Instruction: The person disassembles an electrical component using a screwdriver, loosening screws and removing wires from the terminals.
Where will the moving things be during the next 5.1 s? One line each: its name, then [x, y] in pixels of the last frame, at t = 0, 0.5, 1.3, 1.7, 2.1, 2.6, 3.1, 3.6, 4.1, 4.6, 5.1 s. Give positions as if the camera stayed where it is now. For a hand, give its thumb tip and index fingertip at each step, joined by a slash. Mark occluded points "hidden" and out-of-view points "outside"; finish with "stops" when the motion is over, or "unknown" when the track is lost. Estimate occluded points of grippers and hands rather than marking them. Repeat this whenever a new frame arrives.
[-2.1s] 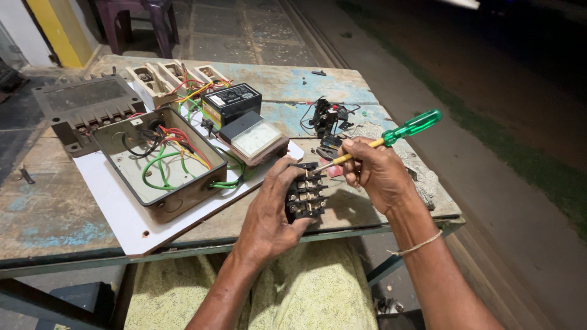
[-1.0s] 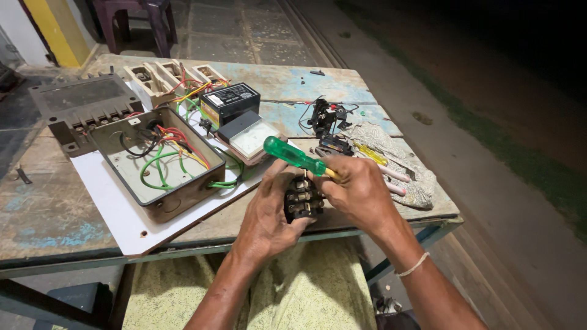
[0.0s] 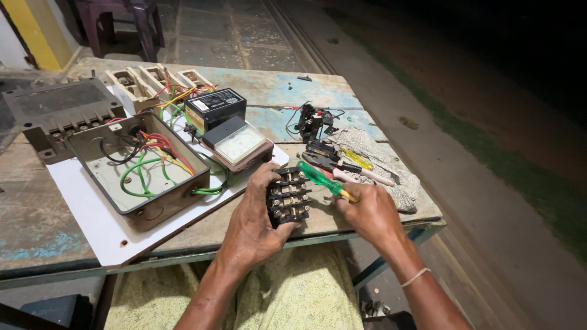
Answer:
green-handled screwdriver with yellow shaft: [338, 189] [353, 184] [374, 158] [370, 156] [364, 161] [364, 165] [365, 161] [363, 164] [331, 165] [296, 181] [293, 181]
left hand: [295, 224]/[277, 175] [296, 225]/[278, 176] [298, 223]/[277, 180] [298, 225]/[279, 179] [298, 225]/[280, 183] [297, 223]/[279, 182] [296, 223]/[274, 168] [298, 223]/[285, 181] [296, 224]/[285, 185] [294, 224]/[286, 190] [293, 223]/[272, 179]
right hand: [341, 201]/[338, 198] [347, 192]/[350, 205] [346, 159]/[338, 165] [338, 162]/[332, 167] [344, 158]/[333, 172] [344, 159]/[333, 173] [346, 157]/[333, 174] [346, 158]/[336, 170] [321, 176]/[313, 180] [305, 195]/[300, 186] [308, 194]/[302, 195]

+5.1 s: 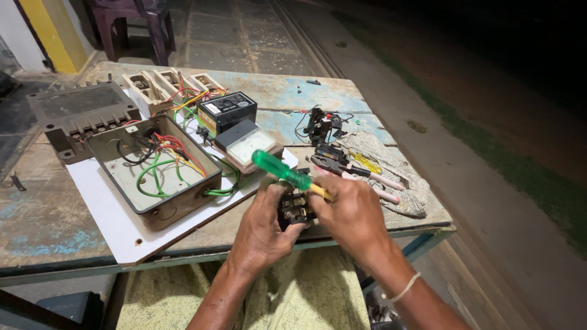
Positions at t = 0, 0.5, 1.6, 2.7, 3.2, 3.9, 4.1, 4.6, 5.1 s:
green-handled screwdriver with yellow shaft: [305, 182] [312, 186] [383, 160] [377, 157] [377, 160] [377, 156] [380, 157] [375, 161] [391, 154]
left hand: [304, 224]/[284, 180] [303, 222]/[279, 175] [307, 228]/[296, 186] stops
right hand: [319, 196]/[313, 197] [319, 200]/[311, 199] [367, 150]/[353, 170] [359, 150]/[343, 173] [362, 153]/[347, 171] [361, 150]/[348, 174] [364, 148]/[352, 172] [363, 150]/[349, 171] [381, 140]/[368, 163]

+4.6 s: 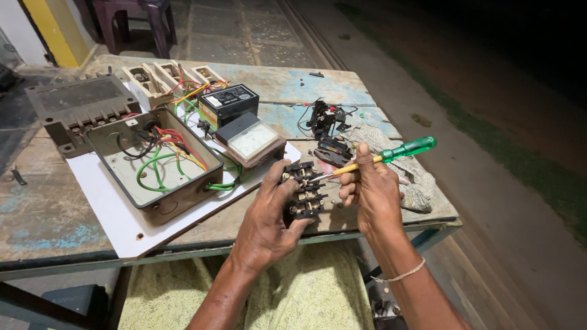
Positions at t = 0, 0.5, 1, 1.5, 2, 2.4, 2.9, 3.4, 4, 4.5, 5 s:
green-handled screwdriver with yellow shaft: [378, 159] [394, 152] [324, 179] [312, 194] [316, 203] [326, 200] [353, 184] [409, 156] [392, 165] [391, 167] [379, 173]
left hand: [312, 222]/[297, 179] [313, 222]/[297, 179] [311, 219]/[295, 177] [311, 219]/[303, 181] [312, 224]/[303, 182] [311, 223]/[307, 186] [309, 220]/[295, 184] [310, 220]/[296, 182] [304, 222]/[291, 187] [308, 220]/[296, 182] [307, 222]/[301, 188]
right hand: [366, 148]/[351, 169] [384, 137]/[370, 161] [320, 185]/[314, 165] [321, 188]/[310, 178] [317, 190]/[316, 177] [326, 185]/[325, 177] [353, 200]/[352, 204] [385, 161]/[377, 174] [361, 162]/[353, 178] [351, 175]/[350, 179] [349, 179]/[341, 180]

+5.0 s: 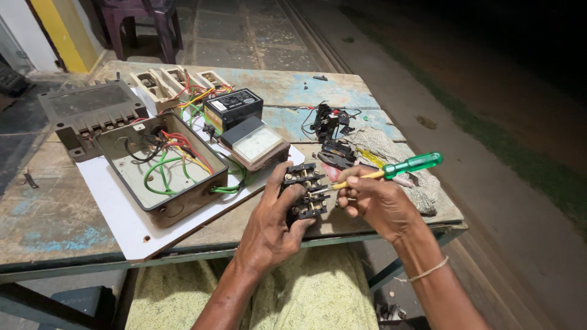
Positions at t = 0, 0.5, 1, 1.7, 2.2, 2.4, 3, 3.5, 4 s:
green-handled screwdriver with yellow shaft: [381, 173] [392, 171] [346, 183] [326, 205] [323, 206] [326, 207] [324, 211] [325, 213] [360, 190]
left hand: [308, 222]/[303, 189] [310, 223]/[304, 192] [306, 221]/[303, 190] [311, 219]/[307, 195] [310, 223]/[309, 193] [312, 220]/[309, 192] [300, 228]/[303, 189] [301, 228]/[300, 181] [308, 219]/[294, 171]
right hand: [351, 180]/[343, 180] [362, 165]/[358, 179] [324, 183]/[319, 185] [318, 209]/[314, 187] [318, 207]/[315, 187] [322, 205]/[315, 189] [323, 198]/[320, 186] [329, 192]/[325, 188] [368, 199]/[364, 201]

